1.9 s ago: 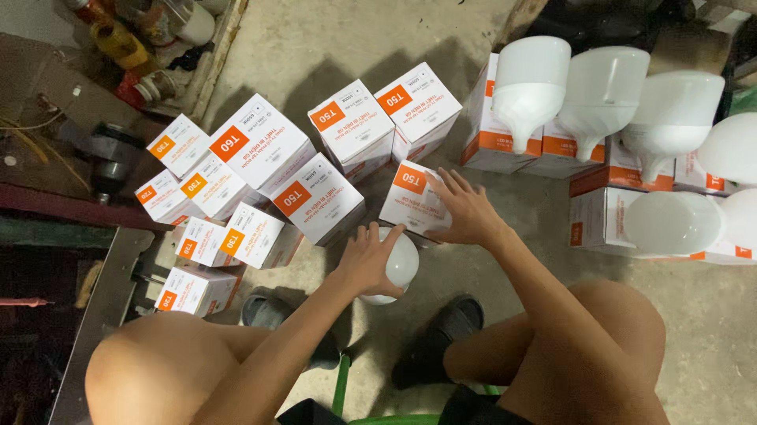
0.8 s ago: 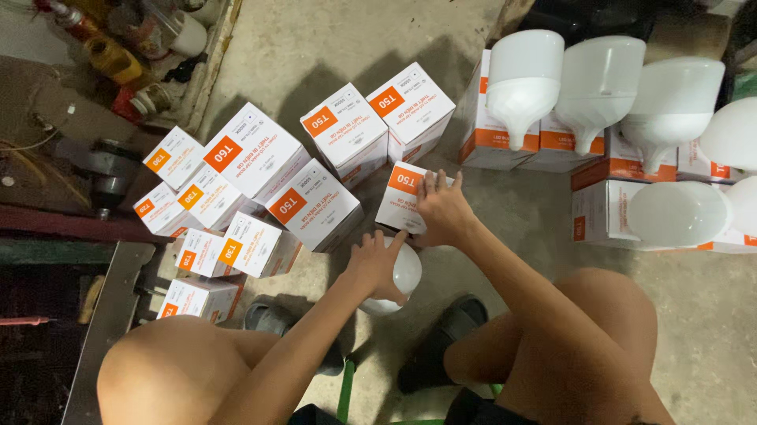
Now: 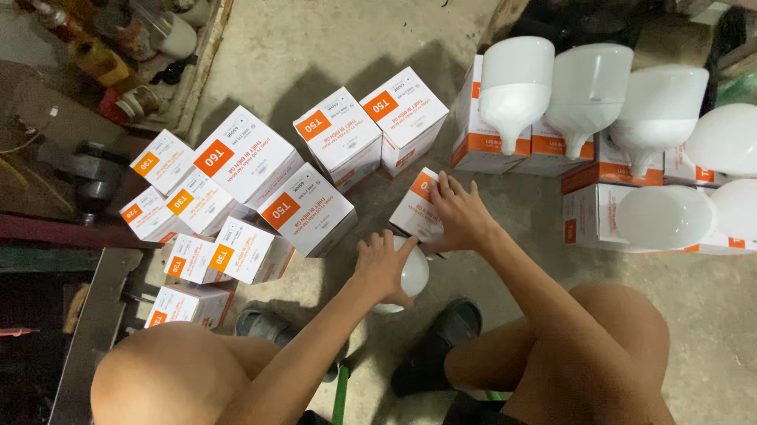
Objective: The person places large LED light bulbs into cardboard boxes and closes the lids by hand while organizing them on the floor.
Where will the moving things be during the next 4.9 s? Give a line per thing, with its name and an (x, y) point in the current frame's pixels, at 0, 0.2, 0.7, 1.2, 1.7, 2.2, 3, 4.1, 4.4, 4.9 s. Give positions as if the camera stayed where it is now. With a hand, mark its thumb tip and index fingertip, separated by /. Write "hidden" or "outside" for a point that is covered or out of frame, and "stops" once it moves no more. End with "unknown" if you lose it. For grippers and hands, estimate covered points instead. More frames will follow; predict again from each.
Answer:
white and orange T50 box: (426, 210) (429, 210) (443, 208) (447, 192) (455, 187) (439, 199) (425, 202) (443, 200) (442, 213) (444, 209)
white LED bulb: (400, 274) (400, 274) (410, 269) (422, 275) (420, 231) (412, 184) (410, 199) (430, 208) hidden hidden
left hand: (404, 307)/(411, 236) (406, 308)/(415, 236) (420, 299)/(419, 226) (432, 308)/(427, 232) (426, 262)/(410, 188) (437, 220)/(397, 144) (424, 232)/(406, 166) (405, 159)/(410, 144) (430, 207)/(410, 151) (443, 236)/(440, 206)
right hand: (427, 252)/(434, 182) (429, 252)/(437, 179) (466, 213)/(487, 177) (440, 226)/(493, 166) (471, 205)/(499, 168) (443, 215)/(440, 209) (445, 211)/(443, 217) (450, 241)/(455, 203) (454, 244)/(453, 212) (461, 248)/(472, 212)

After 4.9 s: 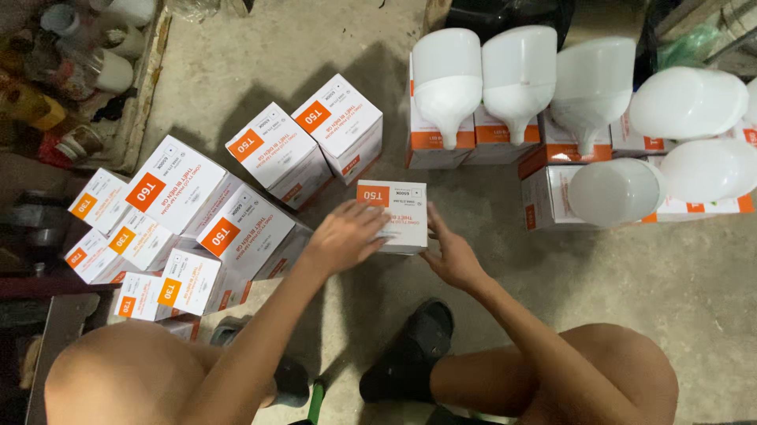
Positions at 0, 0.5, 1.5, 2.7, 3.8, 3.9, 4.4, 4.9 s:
white and orange T50 box: (392, 217) (390, 212) (371, 203) (334, 219) stops
white LED bulb: (615, 192) (615, 192) (615, 192) (615, 192) (592, 226) (588, 228) (626, 228) (640, 228)
left hand: (393, 245)/(388, 214) (373, 245)/(393, 222) (374, 248)/(368, 174) (539, 216)/(540, 164) (603, 231)/(582, 186) (598, 227)/(573, 189) (556, 229)/(531, 179) (560, 238)/(537, 175)
right hand: (419, 253)/(426, 215) (422, 254)/(427, 221) (402, 235)/(409, 205) (556, 207)/(552, 184) (588, 270)/(675, 192) (584, 270)/(672, 194) (609, 257)/(663, 219) (616, 251)/(689, 226)

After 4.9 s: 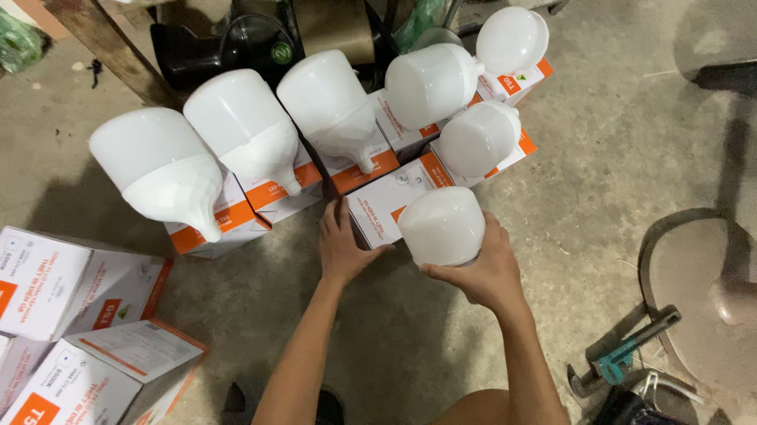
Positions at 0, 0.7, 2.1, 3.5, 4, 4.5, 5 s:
white and orange T50 box: (396, 204) (398, 206) (384, 275) (374, 251) stops
white LED bulb: (441, 227) (439, 229) (449, 238) (347, 350) stops
left hand: (394, 252)/(344, 198) (394, 257)/(351, 194) (379, 339)/(370, 246) (364, 394)/(350, 302) stops
right hand: (424, 271)/(477, 207) (424, 272)/(469, 212) (433, 292)/(484, 216) (385, 281)/(413, 268) (379, 308)/(368, 250) (382, 304)/(367, 246) (380, 298)/(370, 246)

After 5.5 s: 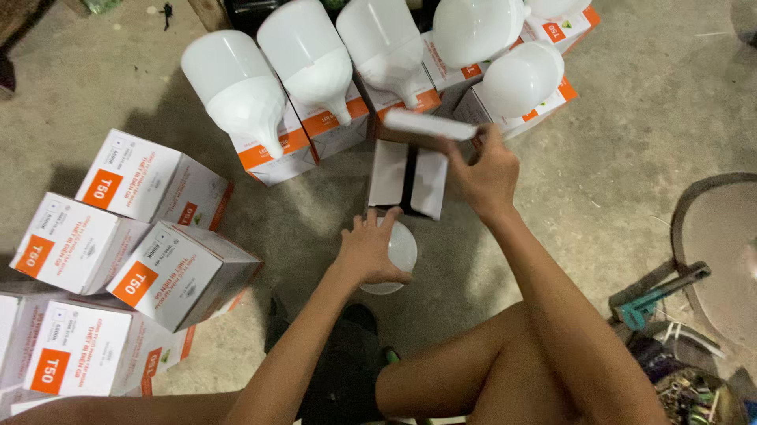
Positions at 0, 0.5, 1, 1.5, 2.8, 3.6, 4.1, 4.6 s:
white and orange T50 box: (409, 178) (412, 176) (402, 167) (398, 189) (407, 186) (390, 180) (420, 188) (412, 179)
white LED bulb: (389, 256) (395, 253) (378, 163) (375, 122) (413, 189) hidden hidden hidden
left hand: (405, 282)/(393, 206) (412, 280)/(399, 205) (391, 190)/(353, 110) (411, 164)/(354, 79) (400, 164)/(398, 144) (352, 125)/(353, 115) (424, 190)/(417, 167) (416, 209)/(418, 183)
right hand: (436, 151)/(461, 141) (414, 199)/(468, 144) (431, 177)/(436, 142) (425, 174)/(425, 181) (443, 177)/(442, 189) (417, 185)/(419, 141) (415, 207)/(439, 161) (457, 188)/(446, 168)

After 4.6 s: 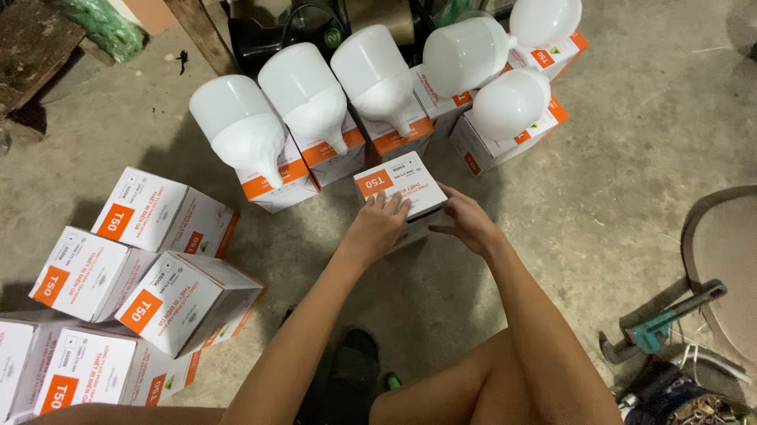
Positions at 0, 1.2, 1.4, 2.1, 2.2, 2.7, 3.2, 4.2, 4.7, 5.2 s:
white and orange T50 box: (400, 197) (386, 199) (337, 204) (221, 237) (216, 238) (215, 249) (214, 266) stops
large white LED bulb: (238, 126) (238, 126) (238, 126) (238, 126) (238, 126) (238, 126) (238, 126) (334, 134) (369, 132) (380, 132)
white and orange T60 box: (272, 175) (272, 175) (272, 175) (272, 175) (272, 175) (272, 175) (272, 175) (272, 175) (251, 140) (249, 142)
left hand: (403, 226)/(405, 201) (395, 245)/(382, 169) (347, 253)/(328, 177) (242, 282)/(200, 206) (235, 282)/(193, 207) (241, 287)/(189, 222) (275, 186)/(268, 192) (325, 210)/(322, 209) (289, 178)/(276, 178) (306, 179)/(241, 161)
right hand: (442, 206)/(433, 186) (392, 220)/(408, 192) (358, 218)/(367, 199) (291, 252)/(297, 221) (291, 253)/(295, 223) (293, 246)/(299, 218) (298, 195)/(303, 189) (338, 149)/(351, 131) (379, 132)/(385, 139) (393, 136)/(402, 139)

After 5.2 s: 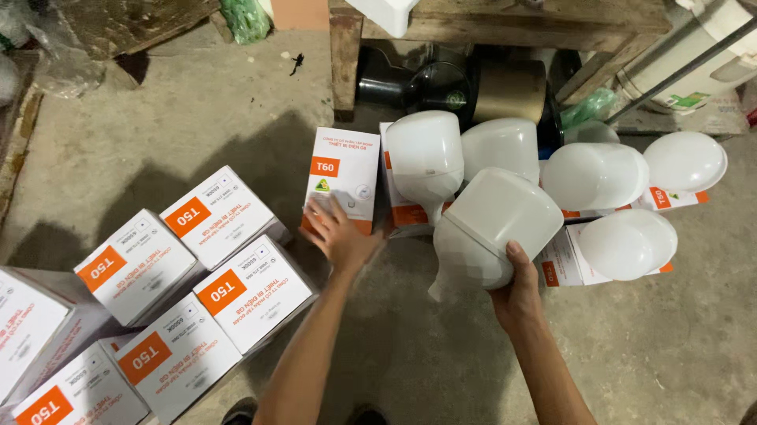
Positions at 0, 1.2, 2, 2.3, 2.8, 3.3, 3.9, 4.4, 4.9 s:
large white LED bulb: (493, 231) (504, 241) (587, 293) (606, 288) (671, 309) outside (756, 306) (560, 312) (440, 375)
white and orange T60 box: (343, 181) (352, 241) (376, 304) (392, 330) (460, 399) (551, 351) (514, 319) outside outside
left hand: (383, 234)/(328, 195) (405, 277)/(324, 253) (410, 312)/(325, 289) (418, 322)/(324, 306) (448, 396)/(370, 357) (484, 384)/(471, 335) (453, 371)/(432, 302) (454, 390)/(425, 318) outside/(433, 286)
right hand: (513, 247)/(505, 240) (527, 261)/(505, 237) (616, 312)/(576, 278) (643, 310)/(597, 270) (704, 332)/(645, 276) outside outside/(708, 271) (594, 349)/(563, 301) outside/(480, 316)

